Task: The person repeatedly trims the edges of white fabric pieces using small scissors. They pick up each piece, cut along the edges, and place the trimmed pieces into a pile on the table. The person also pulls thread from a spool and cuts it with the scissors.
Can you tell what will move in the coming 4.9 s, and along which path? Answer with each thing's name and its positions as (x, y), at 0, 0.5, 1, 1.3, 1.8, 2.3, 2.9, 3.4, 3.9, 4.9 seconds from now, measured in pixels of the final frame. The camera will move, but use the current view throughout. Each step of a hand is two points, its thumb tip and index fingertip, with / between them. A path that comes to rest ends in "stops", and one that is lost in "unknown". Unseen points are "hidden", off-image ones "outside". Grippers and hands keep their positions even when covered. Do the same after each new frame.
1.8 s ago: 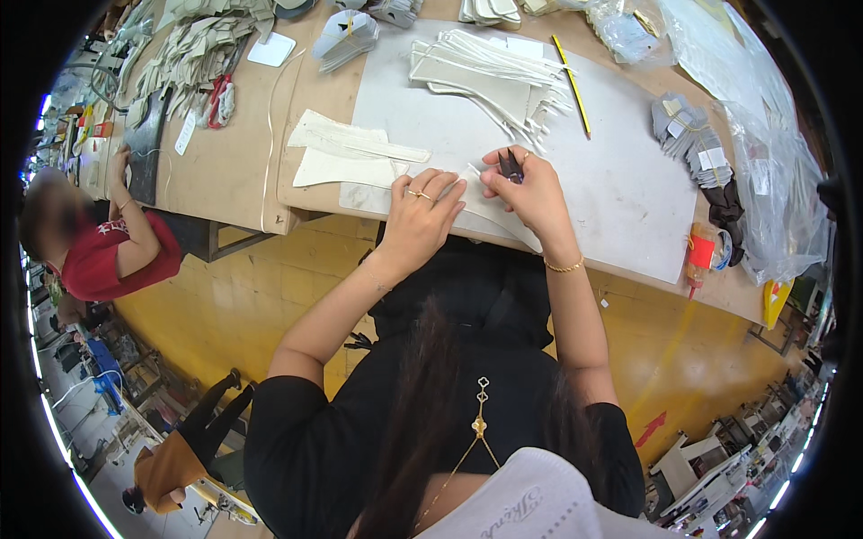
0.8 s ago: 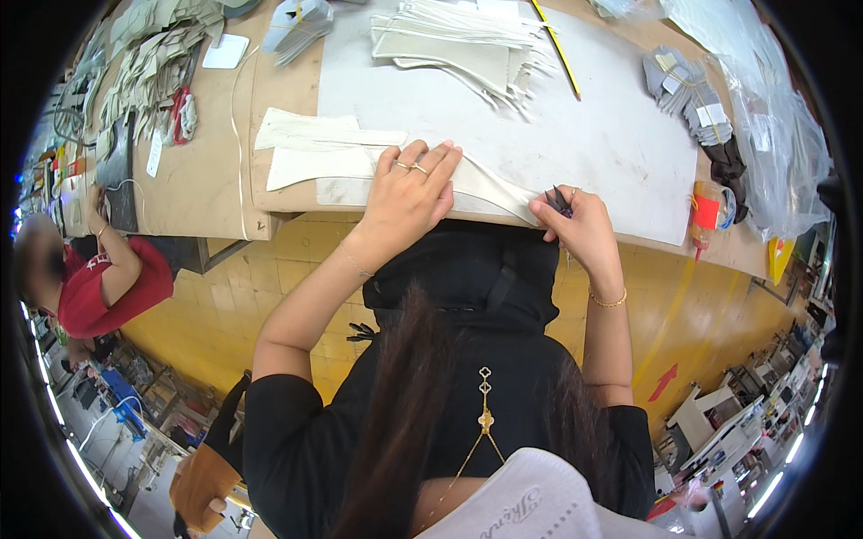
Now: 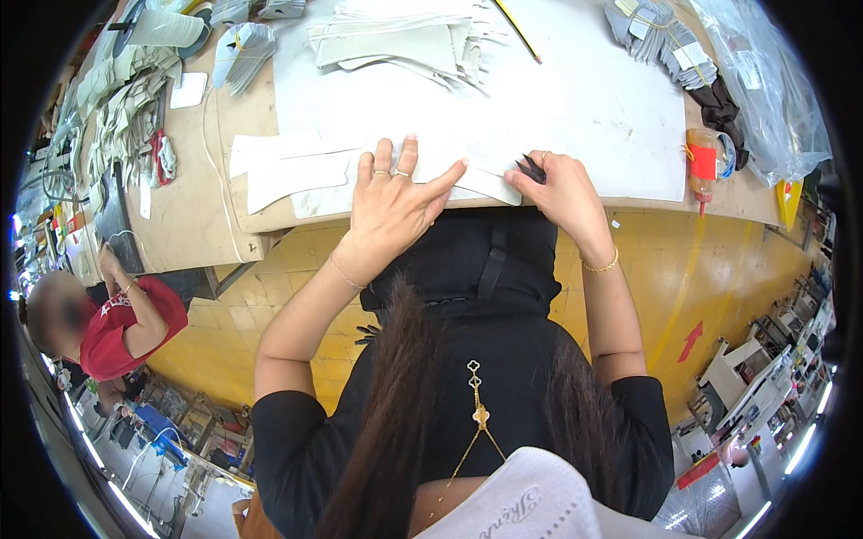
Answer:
white curved fabric piece: (479, 181) (487, 169) (471, 142) (468, 133) (466, 125) (463, 133) (466, 136) (468, 135) (470, 132) (477, 155)
small black thread snips: (533, 170) (543, 154) (547, 138) (543, 131) (543, 124) (541, 131) (542, 133) (543, 133) (544, 131) (506, 111)
left hand: (439, 190)/(464, 162) (459, 189)/(472, 157) (250, 184)/(207, 157) (102, 316)/(86, 317) (137, 414)/(116, 403) (99, 355)/(82, 343) (107, 307)/(89, 305) (100, 310)/(90, 308) (104, 295)/(99, 295) (476, 197)/(466, 161)
right hand: (507, 170)/(542, 182) (525, 164)/(545, 168) (527, 146)/(545, 156) (529, 141)/(548, 150) (521, 136)/(550, 133) (517, 138)/(540, 147) (518, 142)/(543, 154) (519, 141)/(543, 151) (523, 141)/(543, 152) (490, 130)/(519, 116)

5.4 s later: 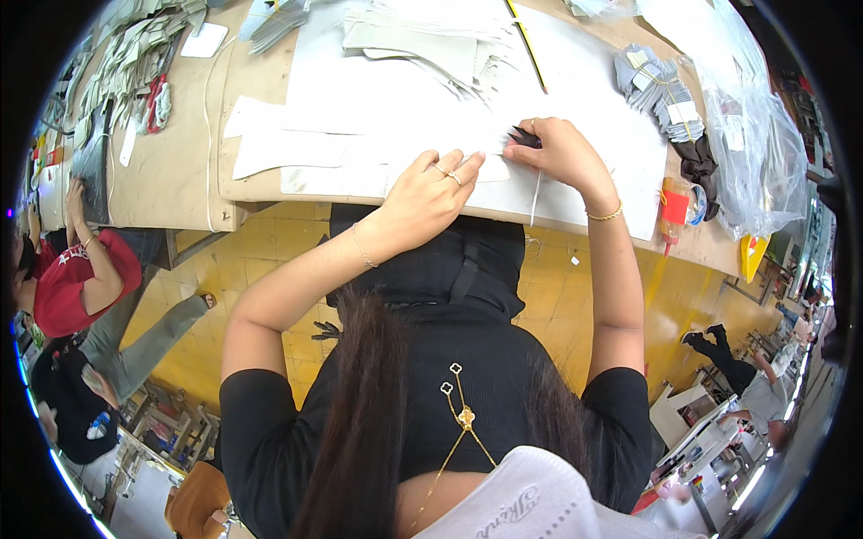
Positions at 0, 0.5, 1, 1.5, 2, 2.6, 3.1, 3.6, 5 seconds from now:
white curved fabric piece: (487, 167) (490, 169) (493, 173) (489, 189) (439, 215) (464, 223) (480, 218) (481, 175) (446, 155)
small black thread snips: (526, 137) (517, 139) (514, 146) (510, 154) (507, 162) (525, 181) (570, 237) (503, 121) hidden
thin white thread strip: (535, 195) (533, 201) (505, 176) hidden hidden (498, 165) (520, 189) (463, 124) (565, 223)
left hand: (456, 192)/(468, 168) (457, 190)/(465, 178) (457, 190)/(468, 177) (467, 187)/(487, 165) (463, 185)/(478, 156) (466, 189)/(481, 164) (457, 187)/(481, 161) (439, 171)/(444, 146) (422, 155)/(423, 118)
right hand: (506, 149)/(525, 146) (501, 148)/(521, 146) (521, 200)/(511, 181) (519, 205)/(507, 180) (516, 162)/(499, 140) (507, 174)/(512, 166) (555, 231)/(562, 235) (486, 125)/(488, 115) (473, 177)/(455, 150)

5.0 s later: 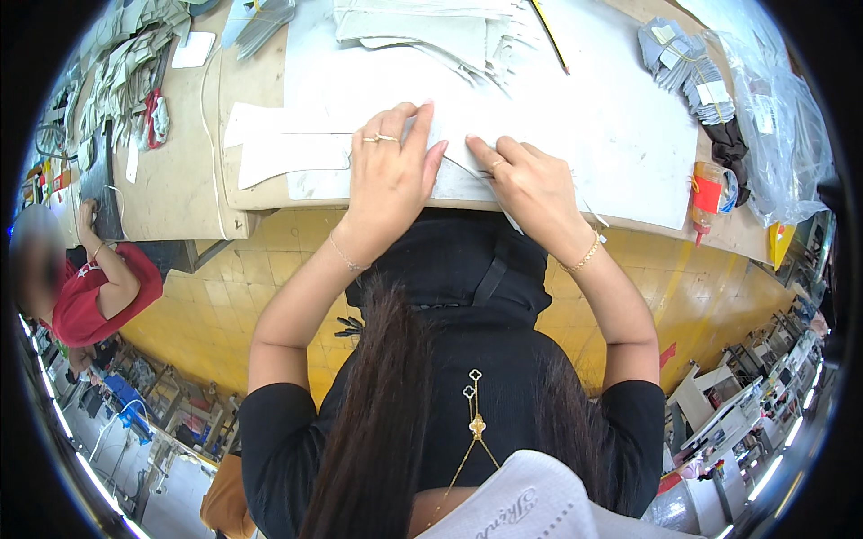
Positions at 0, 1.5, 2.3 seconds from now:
white curved fabric piece: (462, 146) (465, 165) (496, 184)
thin white thread strip: (593, 216) hidden (514, 180)
left hand: (436, 147)/(434, 108) (445, 184)/(477, 156) (466, 206)/(495, 168)
right hand: (493, 167)/(472, 139) (523, 196)/(503, 170) (554, 206)/(530, 182)

